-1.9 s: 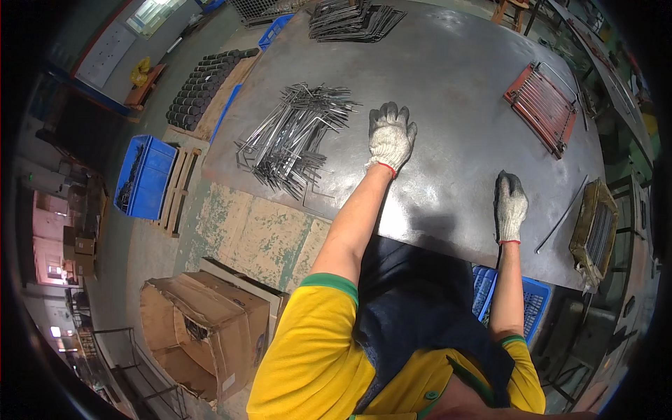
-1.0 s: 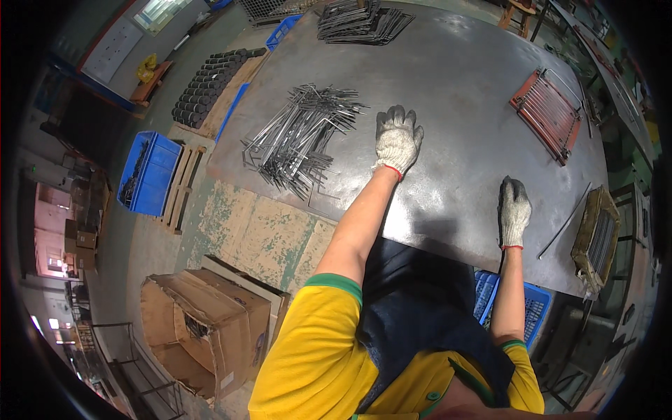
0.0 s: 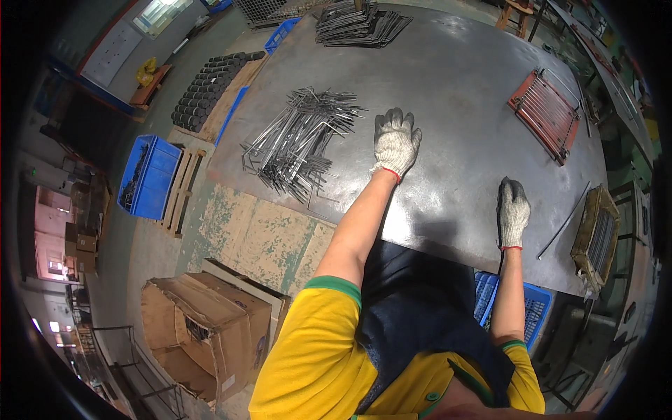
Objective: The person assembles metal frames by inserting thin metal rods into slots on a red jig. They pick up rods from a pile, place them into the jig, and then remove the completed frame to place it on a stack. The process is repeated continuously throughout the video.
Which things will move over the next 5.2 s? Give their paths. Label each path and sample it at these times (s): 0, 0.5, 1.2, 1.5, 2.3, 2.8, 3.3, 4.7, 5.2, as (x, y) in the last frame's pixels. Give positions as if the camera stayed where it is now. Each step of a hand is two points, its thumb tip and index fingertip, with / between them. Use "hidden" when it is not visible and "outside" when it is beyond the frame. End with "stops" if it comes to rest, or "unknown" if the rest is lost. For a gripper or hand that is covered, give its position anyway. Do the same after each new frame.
right hand: (506, 184)/(507, 182) (506, 185)/(508, 181) (507, 184)/(508, 181) (506, 184)/(508, 181) (505, 187)/(507, 181) (505, 184)/(506, 183) (503, 187)/(503, 184) (492, 190)/(495, 180) (493, 187)/(495, 181)

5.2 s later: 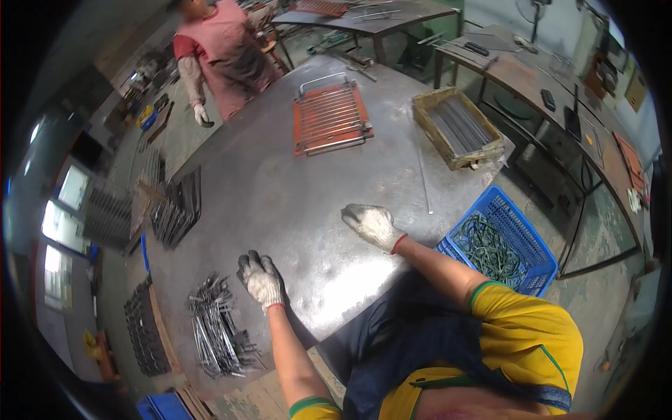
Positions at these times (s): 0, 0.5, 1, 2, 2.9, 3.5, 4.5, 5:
orange slotted jig with wire frame: (320, 7) (320, 7) (320, 7) (320, 7) (320, 7) (320, 7) (247, 191) (255, 186)
left hand: (264, 258)/(257, 255) (266, 260)/(257, 256) (276, 269)/(268, 265) (265, 250)/(256, 246) (255, 245)/(244, 242) (261, 245)/(253, 242) (245, 233)/(237, 240) (248, 240)/(232, 241)
right hand: (348, 221)/(346, 214) (350, 214)/(348, 209) (344, 212)/(344, 208) (357, 221)/(349, 212) (338, 220)/(343, 220) (355, 207)/(346, 203) (355, 215)/(350, 206) (348, 213)/(344, 210)

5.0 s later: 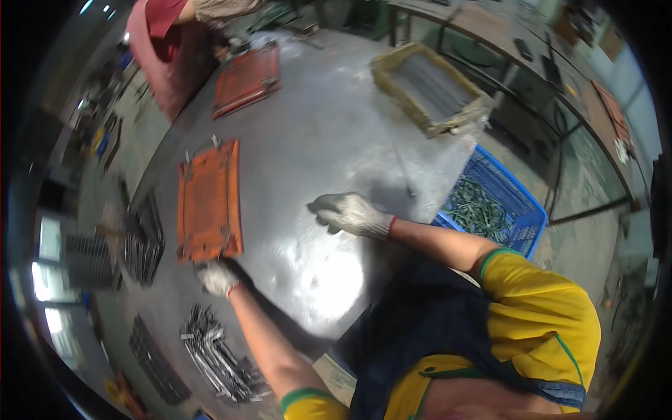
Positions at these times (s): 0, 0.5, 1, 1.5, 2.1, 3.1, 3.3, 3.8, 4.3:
orange slotted jig with wire frame: (209, 203) (270, 237) (277, 247) (270, 249) (276, 248) (293, 236) stops
bundle of straight metal rods: hidden hidden (422, 87) (417, 88) (422, 80) (369, 142) (326, 248) (325, 274) (331, 272)
left hand: (221, 254)/(204, 259) (254, 308)/(231, 303) (261, 319)/(239, 313) (257, 321)/(244, 317) (253, 316)/(232, 308) (253, 312)/(230, 308) (279, 293)/(250, 284) (338, 278)/(325, 256) (346, 281)/(336, 265)
right hand: (321, 210)/(316, 205) (422, 94)/(425, 93) (410, 99)/(410, 97) (403, 97)/(402, 95) (420, 86)/(424, 93) (361, 161)/(349, 154) (339, 266)/(327, 262) (341, 283)/(332, 273) (352, 284)/(347, 277)

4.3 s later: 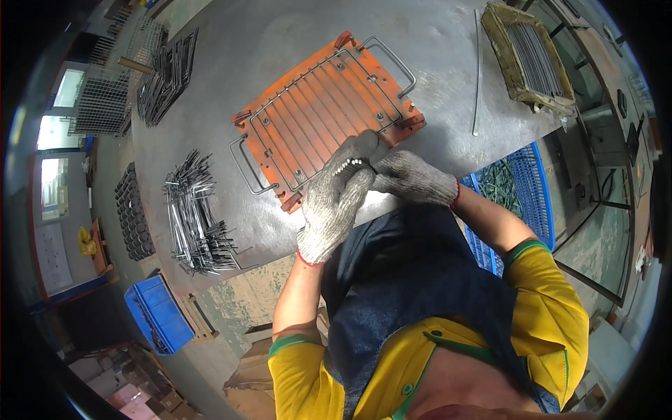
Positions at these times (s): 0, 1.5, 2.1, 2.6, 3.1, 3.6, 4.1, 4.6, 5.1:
bundle of straight metal rods: (355, 165) (344, 96) (344, 98) (346, 102) (346, 99) (333, 113) (312, 132) (309, 132) (316, 127)
left hand: (370, 180)/(366, 159) (340, 88)/(320, 95) (349, 93)/(343, 79) (348, 93)/(348, 78) (370, 94)/(365, 70) (334, 121)/(329, 95) (322, 149)/(320, 119) (297, 163)/(300, 133) (299, 153)/(293, 122)
right hand: (369, 189)/(365, 180) (353, 141)/(357, 145) (362, 154)/(350, 136) (365, 149)/(355, 135) (398, 64)/(399, 58) (395, 89)/(388, 68) (394, 84)/(390, 67) (395, 67)/(396, 68) (397, 66)/(398, 64)

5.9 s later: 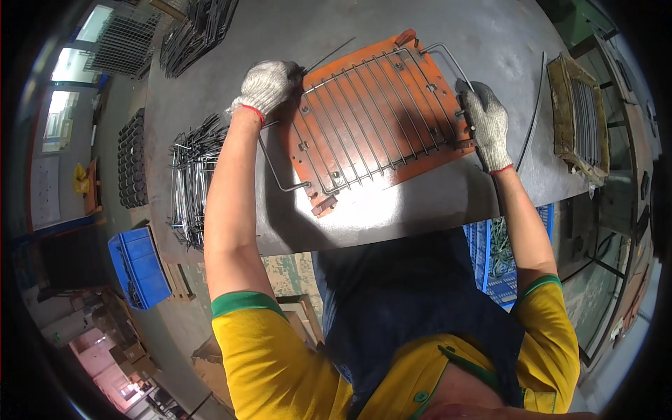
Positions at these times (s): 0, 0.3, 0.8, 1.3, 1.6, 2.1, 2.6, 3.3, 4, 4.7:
metal rod with bent ends: hidden hidden hidden hidden hidden hidden (180, 200) (237, 130) (427, 98) (426, 96)
left hand: (299, 74)/(293, 73) (325, 84)/(318, 72) (375, 172)/(361, 122) (350, 182)/(336, 142) (349, 176)/(336, 137) (170, 178)/(174, 178) (178, 184)/(174, 186) (244, 131)/(258, 119) (436, 112)/(425, 110) (442, 116)/(430, 95)
right hand: (467, 90)/(464, 88) (475, 82)/(476, 61) (585, 94)/(590, 104) (575, 95)/(578, 97) (468, 86)/(463, 80) (473, 98)/(469, 93) (483, 96)/(481, 85) (470, 109)/(471, 85) (449, 160)/(449, 140) (461, 141)/(472, 116)

